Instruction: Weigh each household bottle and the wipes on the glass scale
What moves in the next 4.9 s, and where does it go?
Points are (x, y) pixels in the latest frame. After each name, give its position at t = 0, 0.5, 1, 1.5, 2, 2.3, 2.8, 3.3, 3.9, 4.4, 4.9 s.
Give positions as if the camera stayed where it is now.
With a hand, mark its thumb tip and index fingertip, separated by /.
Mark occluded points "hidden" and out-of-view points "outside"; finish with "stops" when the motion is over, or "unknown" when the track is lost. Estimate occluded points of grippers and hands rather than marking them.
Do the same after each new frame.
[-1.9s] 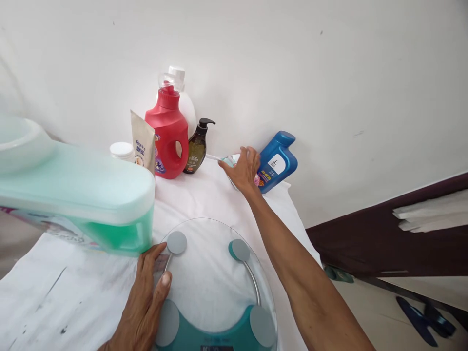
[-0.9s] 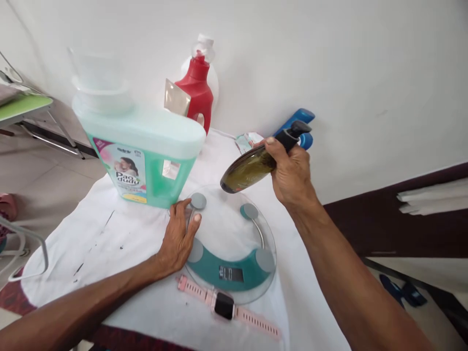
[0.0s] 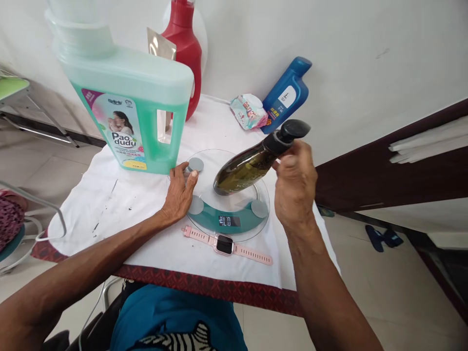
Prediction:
dark olive pump bottle: (250, 166) (252, 165) (252, 165) (252, 165) (251, 159) (286, 116) (275, 115) (301, 85) stops
red OMO detergent bottle: (184, 54) (184, 54) (184, 54) (184, 54) (184, 54) (184, 54) (184, 54) (184, 54) (185, 47) (241, 43) (275, 140)
right hand: (286, 154)/(273, 145) (312, 195)/(285, 201) (309, 192)/(283, 200) (308, 173)/(282, 174) (266, 127)/(260, 138) (305, 85)/(302, 96) (285, 93)/(296, 96) (255, 73)/(277, 58) (180, 55)/(196, 82) (251, 28)/(257, 78) (305, 139)/(306, 178)

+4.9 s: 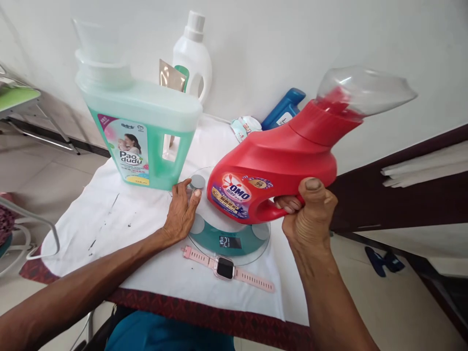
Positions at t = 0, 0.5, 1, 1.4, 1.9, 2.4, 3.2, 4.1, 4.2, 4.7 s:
red OMO detergent bottle: (278, 168) (278, 170) (276, 169) (276, 169) (274, 172) (289, 166) (321, 150) (367, 129) stops
white bottle with green label: (192, 63) (192, 63) (192, 63) (192, 63) (192, 63) (192, 63) (192, 63) (192, 63) (192, 63) (195, 76)
right hand: (308, 173)/(308, 206) (366, 200)/(297, 203) (308, 204)/(281, 217) (299, 202)/(282, 219) (355, 183)/(302, 193) (351, 170)/(318, 199) (350, 144)/(327, 168) (205, 91)/(221, 88) (193, 82)/(210, 82) (192, 65)/(199, 82)

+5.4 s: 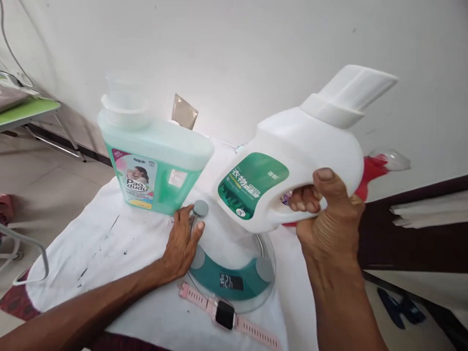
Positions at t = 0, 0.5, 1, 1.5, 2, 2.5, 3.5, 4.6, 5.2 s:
white bottle with green label: (300, 161) (297, 209) (311, 205) (311, 205) (311, 205) (311, 205) (305, 210) (272, 137) (254, 149)
right hand: (315, 165)/(323, 204) (314, 235)/(319, 272) (400, 295)/(318, 280) (317, 260)/(293, 276) (307, 254)/(290, 278) (290, 254)/(289, 277) (371, 269)/(315, 244) (294, 127)/(292, 151) (259, 132)/(257, 141)

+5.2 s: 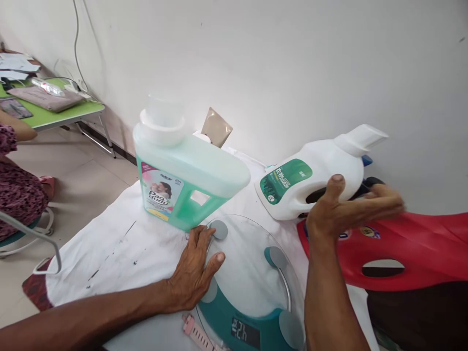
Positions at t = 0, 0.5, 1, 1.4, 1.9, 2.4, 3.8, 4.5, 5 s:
large translucent green detergent jug: (184, 177) (186, 177) (212, 161) (276, 217) (367, 298) (355, 266) hidden outside outside
left hand: (219, 251)/(217, 229) (221, 251)/(218, 232) (223, 251)/(220, 232) (203, 234)/(207, 225) (207, 229)/(208, 222) (211, 231)/(211, 227) (217, 234)/(216, 231) stops
right hand: (306, 159)/(298, 168) (199, 186)/(207, 204) (232, 163)/(256, 197) unknown

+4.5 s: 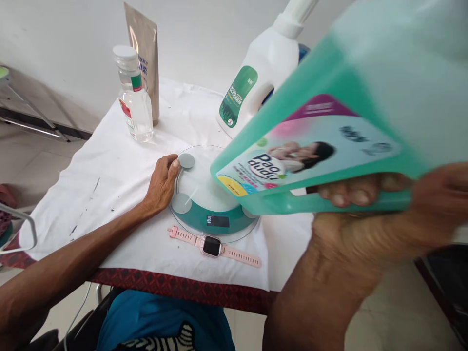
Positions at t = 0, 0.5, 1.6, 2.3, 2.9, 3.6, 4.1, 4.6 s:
large translucent green detergent jug: (344, 137) (408, 192) (346, 158) stops
small clear bottle with white cap: (135, 102) (135, 102) (135, 102) (138, 112) (198, 124) (234, 174) (239, 171) (239, 171)
left hand: (177, 158)/(180, 160) (178, 159)/(180, 160) (170, 162)/(170, 158) (166, 167)/(167, 171) (168, 166)/(169, 172) (172, 167)/(170, 174) (175, 164)/(173, 172) (176, 164)/(173, 172)
right hand: (403, 154)/(394, 199) outside (288, 107)/(316, 109) (108, 100)/(132, 98) (166, 115)/(194, 119) (229, 177)/(240, 162) (286, 199)/(268, 193) (285, 194)/(271, 194)

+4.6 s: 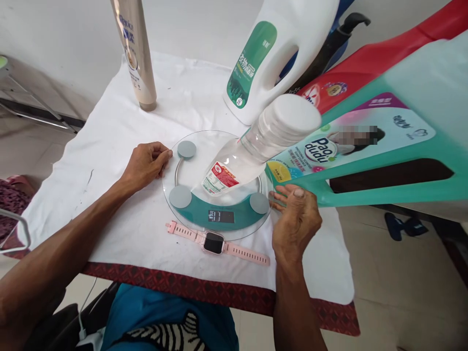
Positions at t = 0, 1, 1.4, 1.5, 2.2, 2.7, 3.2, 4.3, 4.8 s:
small clear bottle with white cap: (245, 158) (245, 158) (245, 158) (245, 158) (254, 127) (270, 103) (249, 83) stops
beige squeeze tube: (135, 51) (135, 51) (135, 51) (135, 51) (135, 51) (135, 51) (135, 51) (143, 111) (155, 115)
left hand: (172, 154)/(169, 163) (166, 151)/(164, 159) (211, 181)/(197, 119) (230, 194)/(213, 120) (151, 122)/(167, 131) (158, 125)/(169, 136) (162, 128)/(171, 138) (169, 132)/(173, 135) (163, 134)/(170, 129)
right hand: (300, 188)/(283, 187) (303, 186)/(278, 191) (311, 189)/(279, 194) (309, 189)/(282, 194) (240, 109)/(278, 93) (266, 89)/(313, 68) (199, 53)/outside (125, 91)/(150, 92) (168, 127)/(170, 119)

